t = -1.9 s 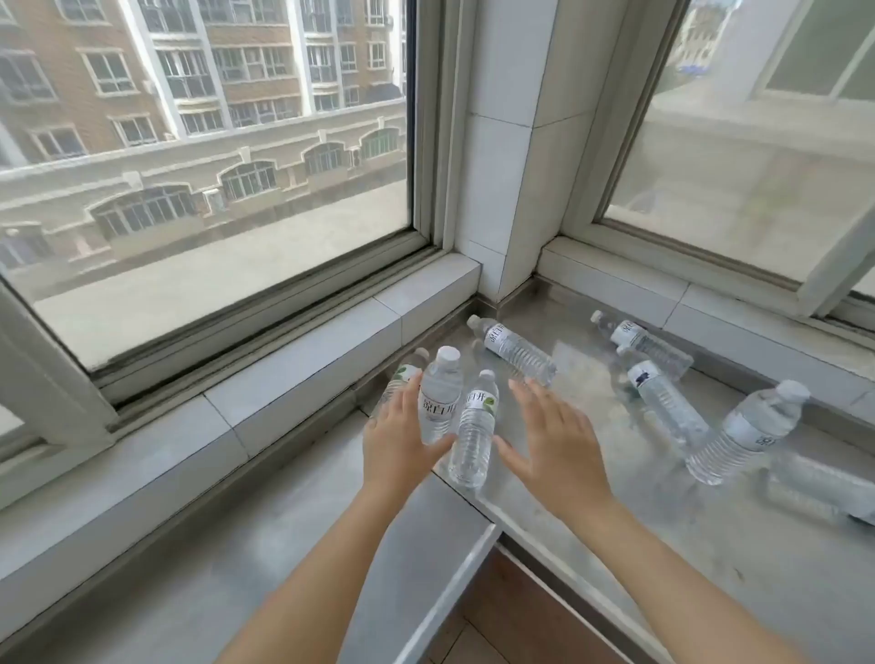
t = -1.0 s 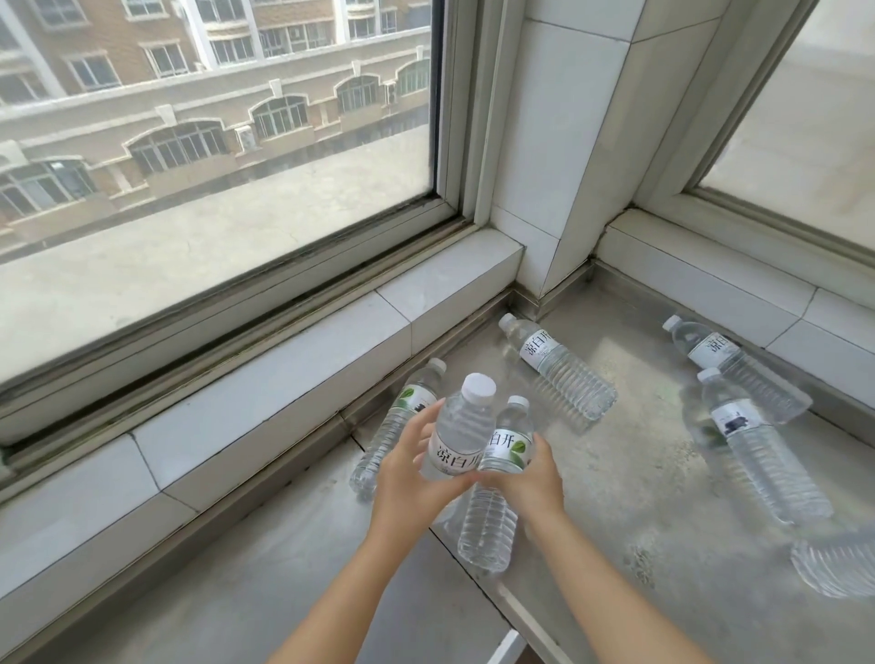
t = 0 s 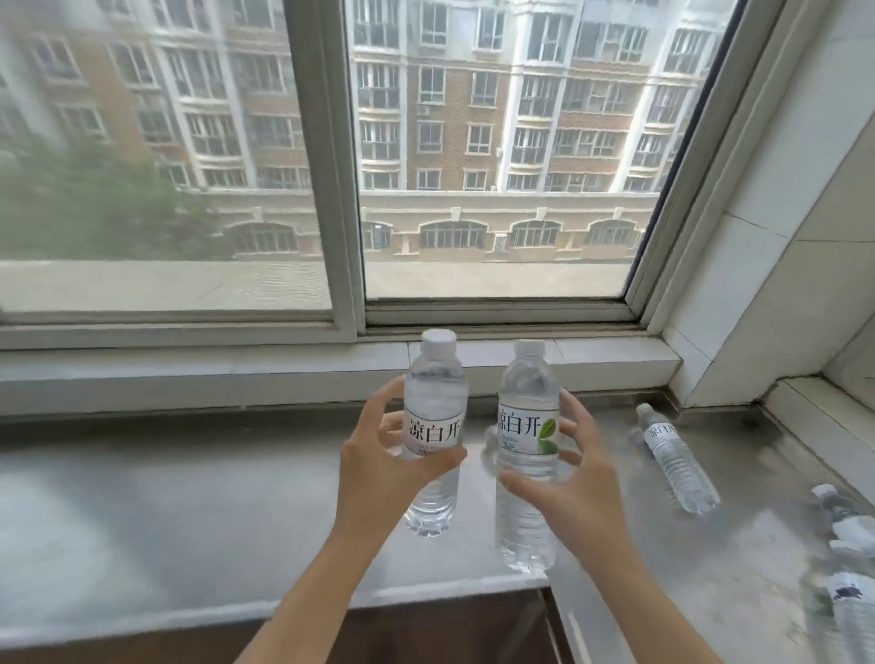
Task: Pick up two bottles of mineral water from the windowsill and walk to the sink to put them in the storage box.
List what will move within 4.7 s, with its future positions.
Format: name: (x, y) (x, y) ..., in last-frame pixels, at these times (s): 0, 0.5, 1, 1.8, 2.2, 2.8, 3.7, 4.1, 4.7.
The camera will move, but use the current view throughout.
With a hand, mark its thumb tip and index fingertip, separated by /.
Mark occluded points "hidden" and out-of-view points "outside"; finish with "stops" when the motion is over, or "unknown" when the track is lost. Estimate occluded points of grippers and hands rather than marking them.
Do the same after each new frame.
clear water bottle with white cap: (433, 433) outside hidden hidden hidden hidden hidden hidden hidden
clear water bottle with white cap: (528, 456) (197, 501) hidden hidden hidden hidden hidden hidden hidden
left hand: (466, 465)/(417, 384) (63, 586)/outside unknown
right hand: (499, 482)/(551, 393) (174, 568)/(200, 419) unknown

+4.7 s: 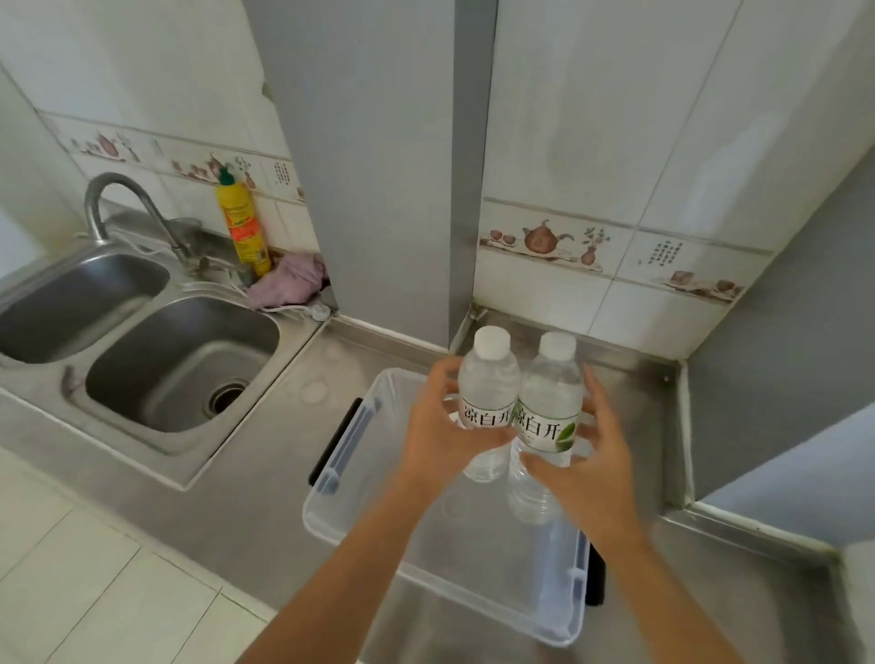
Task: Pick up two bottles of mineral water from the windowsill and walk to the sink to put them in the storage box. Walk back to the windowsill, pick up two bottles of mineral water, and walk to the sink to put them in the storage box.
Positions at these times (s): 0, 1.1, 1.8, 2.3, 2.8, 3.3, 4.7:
clear water bottle with white cap: (487, 404) (507, 425) (500, 446) (500, 446) hidden hidden hidden
clear water bottle with white cap: (545, 427) (563, 441) (550, 456) (550, 456) hidden hidden hidden
left hand: (519, 433)/(477, 364) (530, 441)/(498, 379) outside/(518, 624) unknown
right hand: (516, 457)/(575, 374) (551, 451)/(595, 386) outside unknown

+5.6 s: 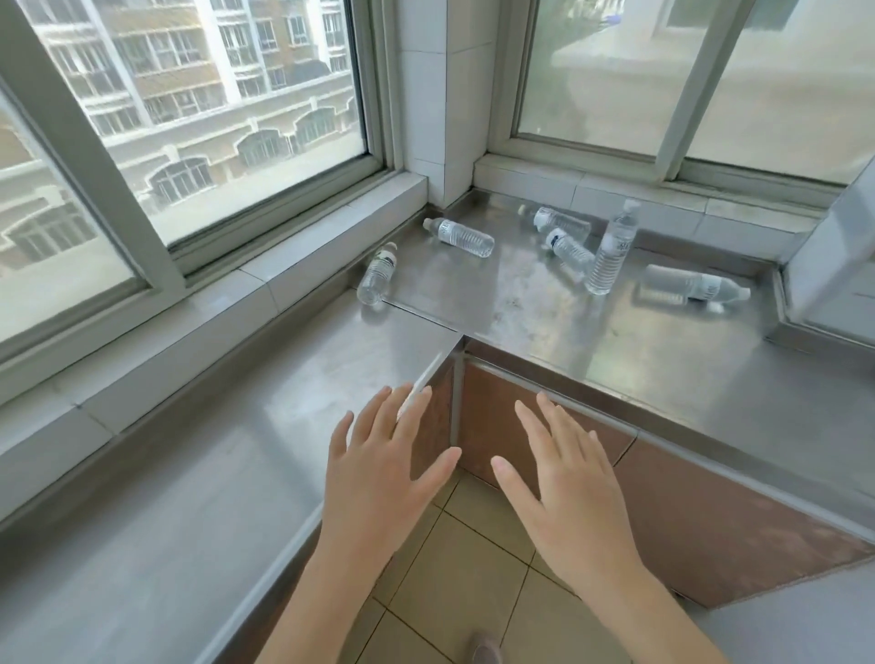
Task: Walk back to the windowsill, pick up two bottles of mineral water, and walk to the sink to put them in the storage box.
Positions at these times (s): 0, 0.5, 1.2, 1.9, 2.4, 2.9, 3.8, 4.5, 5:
clear water bottle with black mark on label: (379, 274) (379, 274) (384, 262) (414, 246) (419, 233) (415, 193) (360, 242) hidden hidden
clear water bottle with white cap: (461, 237) (461, 237) (461, 237) (452, 228) (456, 239) (464, 189) (426, 209) hidden hidden
left hand: (456, 444)/(427, 390) (432, 308)/(408, 282) (394, 272)/(379, 251) (428, 245)/(404, 226) (435, 231)/(410, 214) (433, 192)/(401, 175) (424, 233)/(322, 203) unknown
right hand: (501, 456)/(521, 397) (461, 285)/(466, 260) (427, 241)/(428, 230) (456, 236)/(458, 218) (456, 241)/(453, 223) (457, 199)/(460, 167) (443, 244)/(415, 171) unknown

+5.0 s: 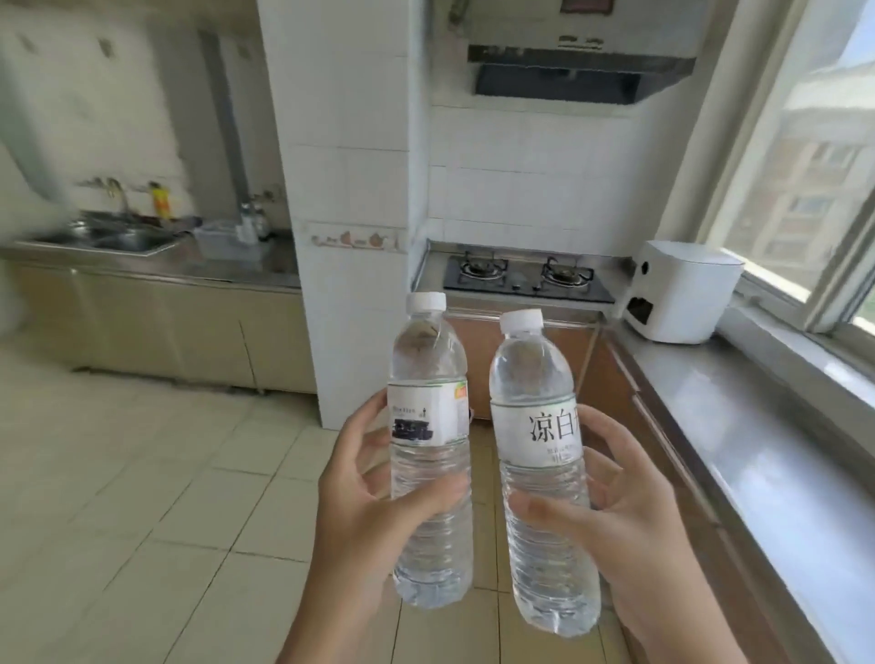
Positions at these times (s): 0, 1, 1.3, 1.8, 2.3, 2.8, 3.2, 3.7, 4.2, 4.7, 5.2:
clear water bottle with black mark on label: (429, 449) (202, 255) (180, 231) (161, 203) (143, 193) (192, 188) (231, 199) (241, 222) stops
clear water bottle with white cap: (541, 472) (248, 244) (221, 224) (192, 198) (168, 189) (209, 191) (242, 200) (252, 217) stops
left hand: (464, 501)/(400, 395) (222, 262)/(176, 237) (197, 238)/(158, 215) (174, 207)/(141, 191) (152, 199)/(132, 182) (198, 195)/(187, 180) (233, 205)/(229, 197) (245, 230)/(238, 216) (245, 228)/(240, 224) (236, 217)/(234, 209) (219, 217)/(224, 206)
right hand: (514, 521)/(562, 410) (247, 272)/(257, 235) (221, 247)/(229, 217) (191, 215)/(195, 194) (164, 202)/(176, 187) (206, 203)/(217, 186) (234, 210)/(249, 197) (242, 224)/(258, 216) (241, 225)/(256, 216) (240, 217)/(250, 211) (222, 215)/(234, 214)

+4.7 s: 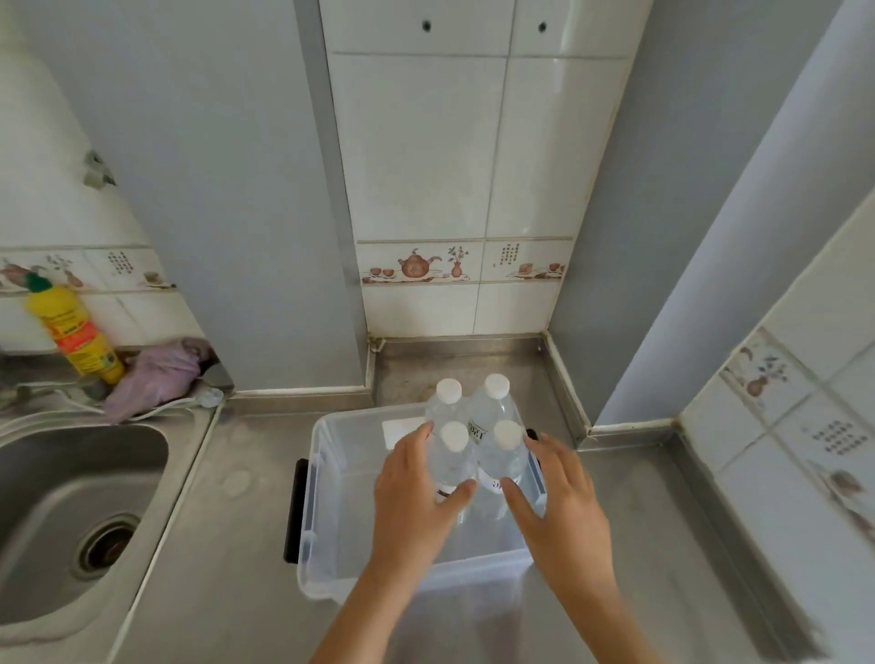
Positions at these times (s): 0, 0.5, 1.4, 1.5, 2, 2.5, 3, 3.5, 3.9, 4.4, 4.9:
left hand: (475, 479)/(432, 421) (523, 628)/(517, 548) unknown
right hand: (503, 486)/(525, 440) outside/(639, 640) unknown

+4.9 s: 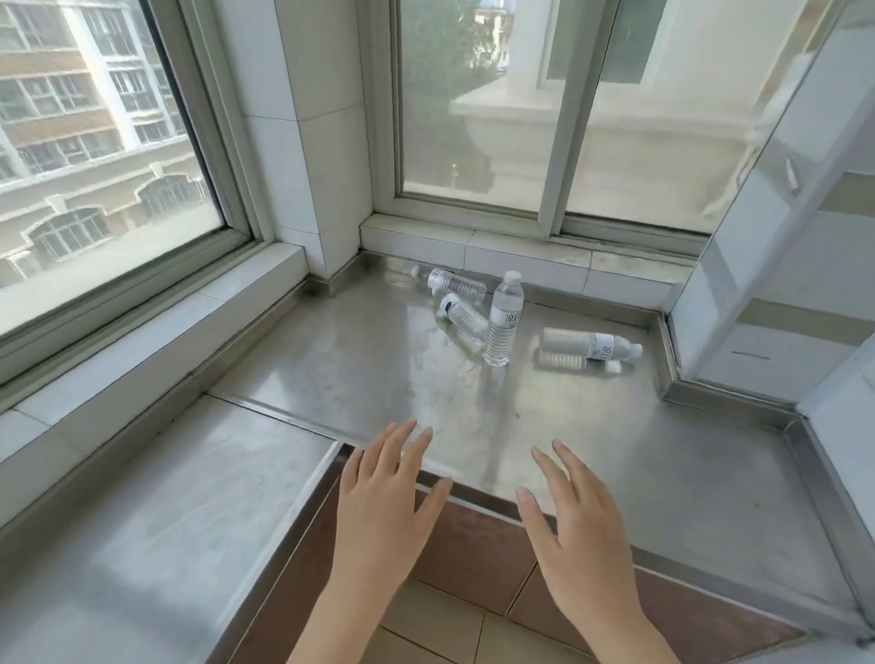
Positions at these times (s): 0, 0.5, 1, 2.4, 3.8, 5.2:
clear water bottle with black mark on label: (466, 318) (466, 318) (463, 309) (494, 265) hidden hidden
clear water bottle with white cap: (503, 320) (503, 320) (505, 319) (570, 270) hidden hidden
left hand: (445, 485)/(425, 440) (471, 344)/(461, 322) (479, 303)/(451, 300) (512, 278)/(485, 211) unknown
right hand: (524, 493)/(531, 453) (522, 357)/(538, 333) (496, 335)/(512, 312) (548, 277)/(598, 248) unknown

